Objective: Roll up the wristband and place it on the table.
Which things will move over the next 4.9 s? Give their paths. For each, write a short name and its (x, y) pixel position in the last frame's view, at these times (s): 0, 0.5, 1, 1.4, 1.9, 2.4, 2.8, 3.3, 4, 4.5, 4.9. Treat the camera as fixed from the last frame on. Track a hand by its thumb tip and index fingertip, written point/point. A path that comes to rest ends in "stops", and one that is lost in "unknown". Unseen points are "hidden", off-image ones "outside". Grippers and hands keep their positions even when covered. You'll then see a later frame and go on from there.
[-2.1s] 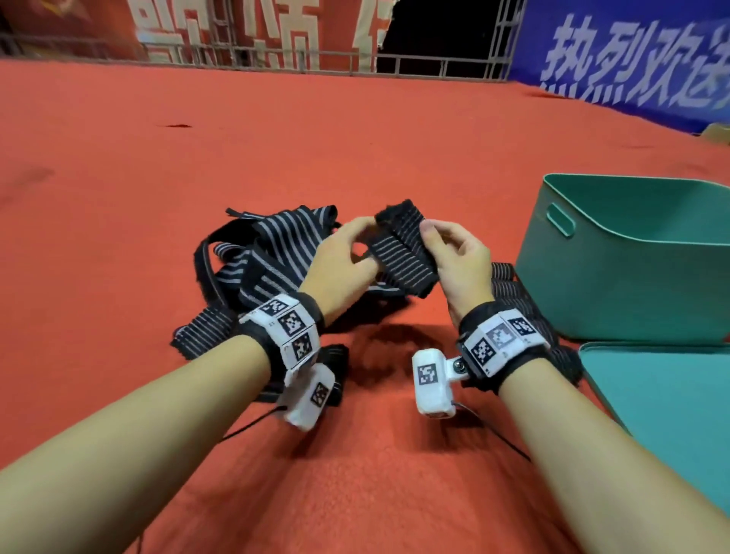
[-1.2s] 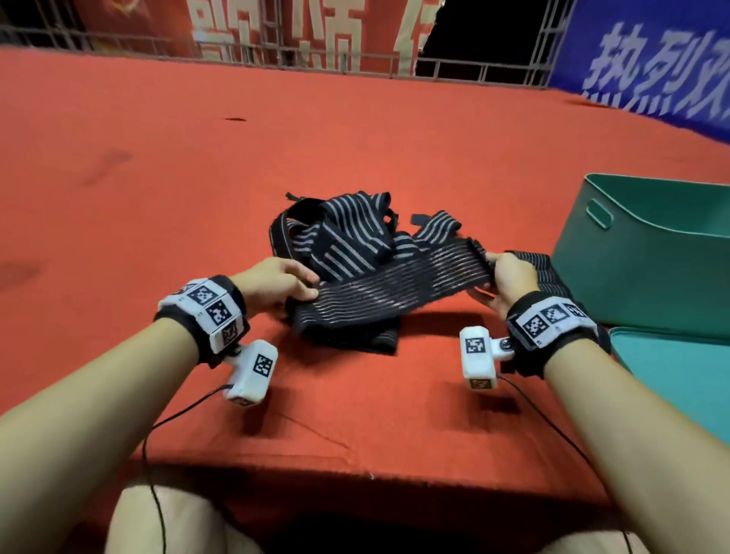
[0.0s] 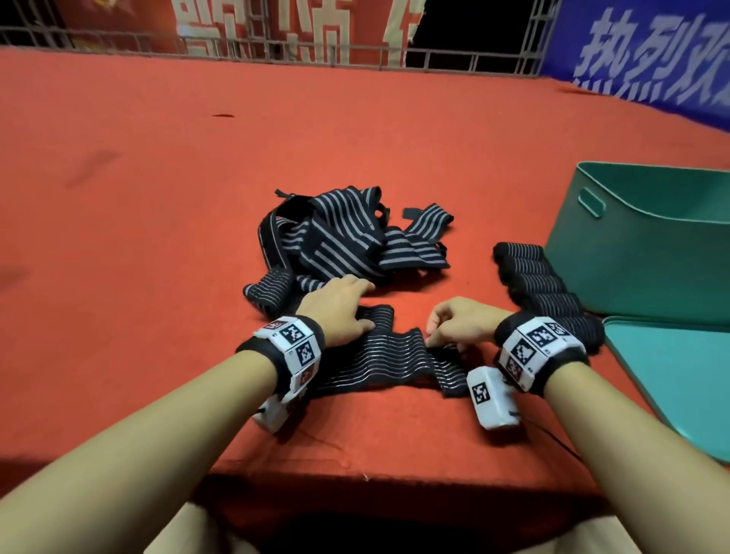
black wristband with thin white stripes: (382, 356) (386, 363) (417, 280) (434, 284) (455, 293) (440, 273) (423, 262) (408, 302) (393, 320) (396, 313) (382, 321)
left hand: (375, 321)/(373, 285) (394, 267)/(374, 271) (409, 224)/(387, 228) (379, 272)/(365, 285) (349, 285)/(348, 260) (392, 287)/(376, 287) (350, 267)/(343, 259) (352, 266)/(368, 257) (371, 260)/(372, 255) (371, 269)/(384, 262) (403, 275)/(391, 260)
right hand: (427, 345)/(431, 336) (453, 339)/(446, 333) (432, 233)/(417, 234) (476, 227)/(465, 224) (456, 226)/(445, 224) (481, 215)/(480, 216) (475, 229)/(476, 228) (430, 268)/(440, 239) (384, 285)/(378, 262) (398, 268)/(407, 253) (409, 232)/(372, 239)

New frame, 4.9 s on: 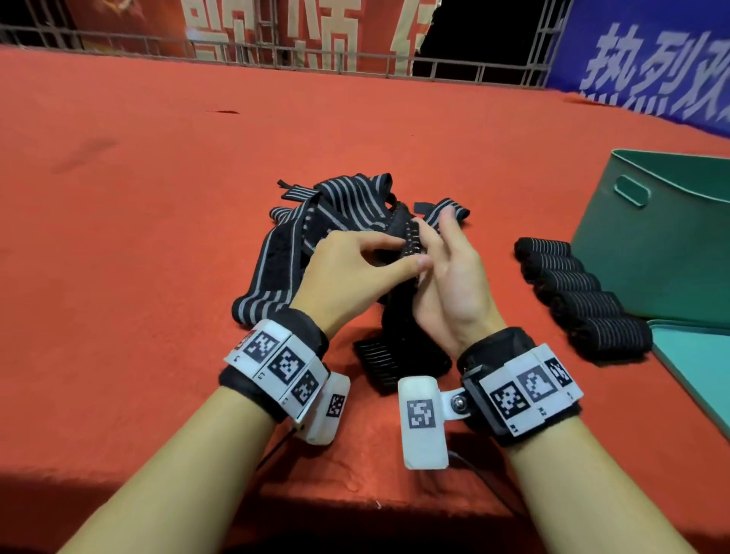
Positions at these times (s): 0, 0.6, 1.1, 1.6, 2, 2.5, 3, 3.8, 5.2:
black wristband with thin white stripes: (399, 314) (391, 281) (411, 301) (418, 296) (416, 296) (411, 300) (409, 300) (412, 286) (358, 280)
left hand: (427, 258)/(411, 243) (349, 212)/(357, 209) (382, 229)/(385, 231) (395, 238)/(398, 229) (388, 252)/(407, 235) (384, 232)/(407, 241) (385, 242)/(400, 239) (397, 239)/(409, 229) (275, 197)/(275, 200)
right hand: (435, 209)/(387, 220) (414, 271)/(403, 243) (418, 256)/(417, 248) (431, 241)/(426, 247) (426, 240)/(423, 248) (426, 247)/(423, 254) (422, 241)/(427, 242) (438, 234)/(432, 229) (411, 275)/(408, 269)

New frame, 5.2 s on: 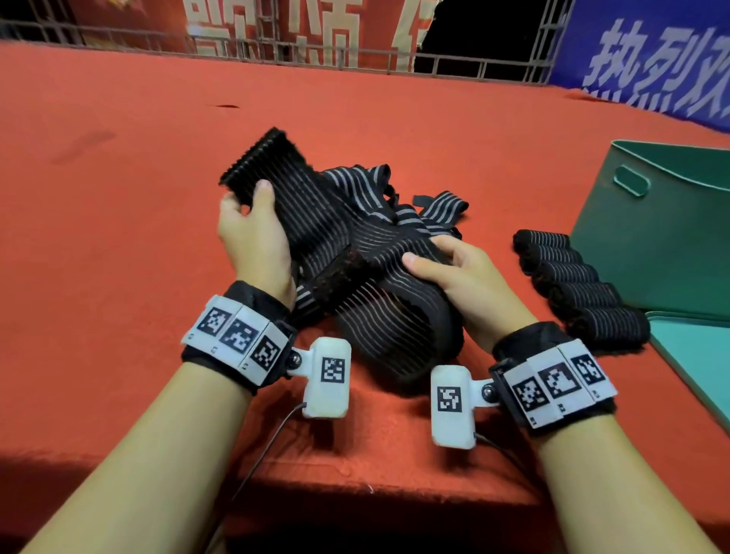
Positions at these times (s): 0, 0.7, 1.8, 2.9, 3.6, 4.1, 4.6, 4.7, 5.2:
black wristband with thin white stripes: (354, 268) (335, 258) (397, 280) (403, 285) (395, 290) (398, 292) (372, 273) (373, 273) (393, 275)
left hand: (270, 184)/(270, 186) (306, 204)/(308, 193) (376, 224)/(387, 229) (382, 238)/(384, 234) (372, 252)/(381, 234) (376, 219)/(379, 243) (340, 212)/(338, 193) (342, 213)/(340, 194) (364, 221)/(370, 211)
right hand: (407, 263)/(404, 257) (383, 256)/(386, 251) (415, 224)/(411, 211) (423, 235)/(414, 224) (412, 256)/(414, 225) (411, 257)/(406, 236) (383, 266)/(377, 260) (378, 271)/(374, 260) (393, 249)/(389, 242)

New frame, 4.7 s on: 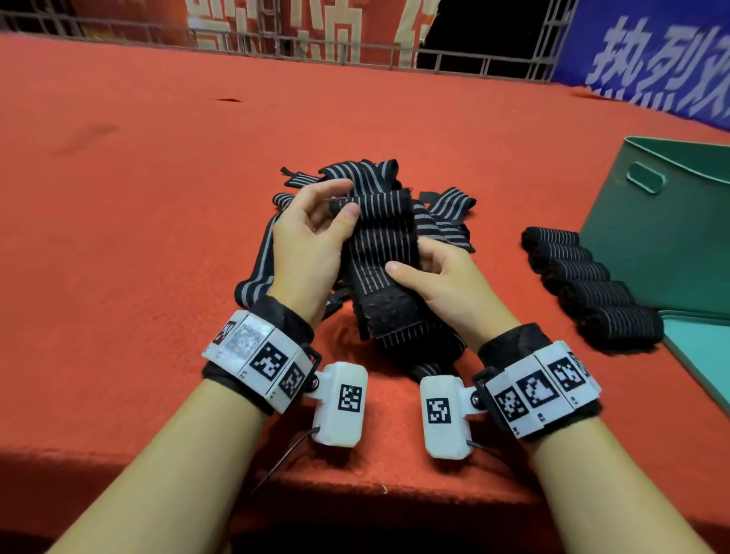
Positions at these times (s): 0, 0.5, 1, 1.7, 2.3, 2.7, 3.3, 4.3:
black wristband with thin white stripes: (384, 268) (406, 271) (397, 285) (403, 274) (406, 277) (391, 258) (378, 254) (405, 286)
left hand: (355, 207)/(353, 188) (377, 216)/(382, 205) (380, 248)/(386, 227) (389, 225)/(383, 205) (387, 223)/(395, 234) (365, 211)/(365, 193) (335, 205)/(330, 189) (391, 238)/(394, 232)
right hand: (390, 267)/(385, 256) (405, 245)/(401, 237) (421, 227)/(403, 233) (423, 241)/(408, 232) (430, 255)/(418, 219) (395, 250)/(388, 240) (385, 272)/(388, 277) (431, 234)/(420, 224)

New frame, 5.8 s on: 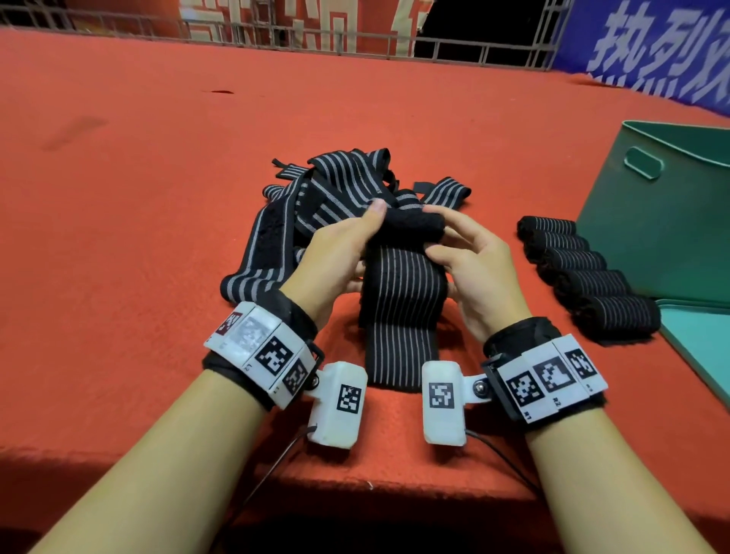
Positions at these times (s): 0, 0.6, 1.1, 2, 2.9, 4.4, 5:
black wristband with thin white stripes: (404, 280) (401, 282) (400, 265) (407, 266) (404, 257) (392, 265) (402, 245)
left hand: (385, 204)/(398, 230) (388, 239)/(399, 229) (384, 209)/(387, 189) (386, 241)/(401, 216) (386, 248)/(383, 221) (381, 254)/(386, 244) (389, 241)/(396, 239)
right hand: (427, 255)/(419, 211) (430, 257)/(420, 213) (435, 209)/(408, 215) (440, 230)/(418, 231) (424, 239)/(419, 224) (417, 251)/(403, 233) (423, 241)/(409, 233)

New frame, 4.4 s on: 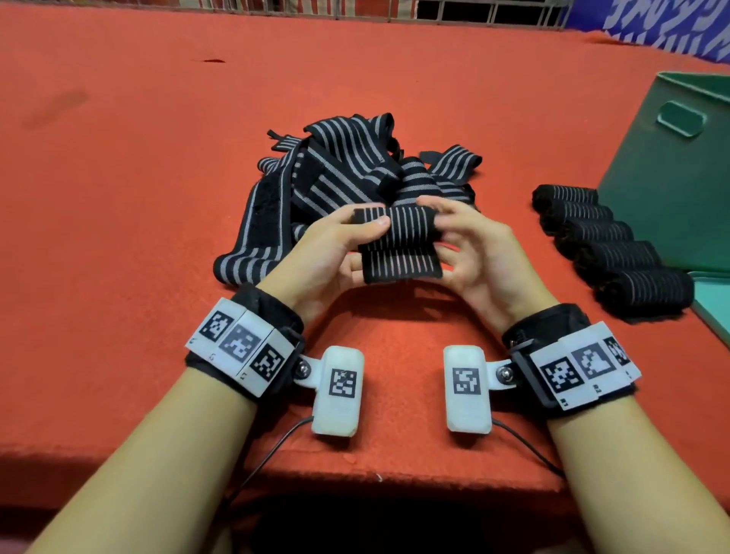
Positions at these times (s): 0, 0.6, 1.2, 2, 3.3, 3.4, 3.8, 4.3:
black wristband with thin white stripes: (399, 240) (409, 217) (428, 226) (673, 304) (691, 327) (691, 327) (691, 327) hidden
left hand: (386, 228)/(391, 217) (395, 213)/(402, 211) (410, 223)/(415, 221) (671, 301)/(632, 293) (392, 146)/(387, 167) (334, 139)/(331, 154) (308, 191)/(264, 188) (243, 88)/(230, 120)
right hand: (427, 223)/(410, 204) (433, 212)/(417, 204) (448, 218)/(440, 214) (687, 285)/(685, 289) (416, 221)/(418, 195) (376, 227)/(384, 198) (357, 185)/(364, 192) (418, 138)/(419, 145)

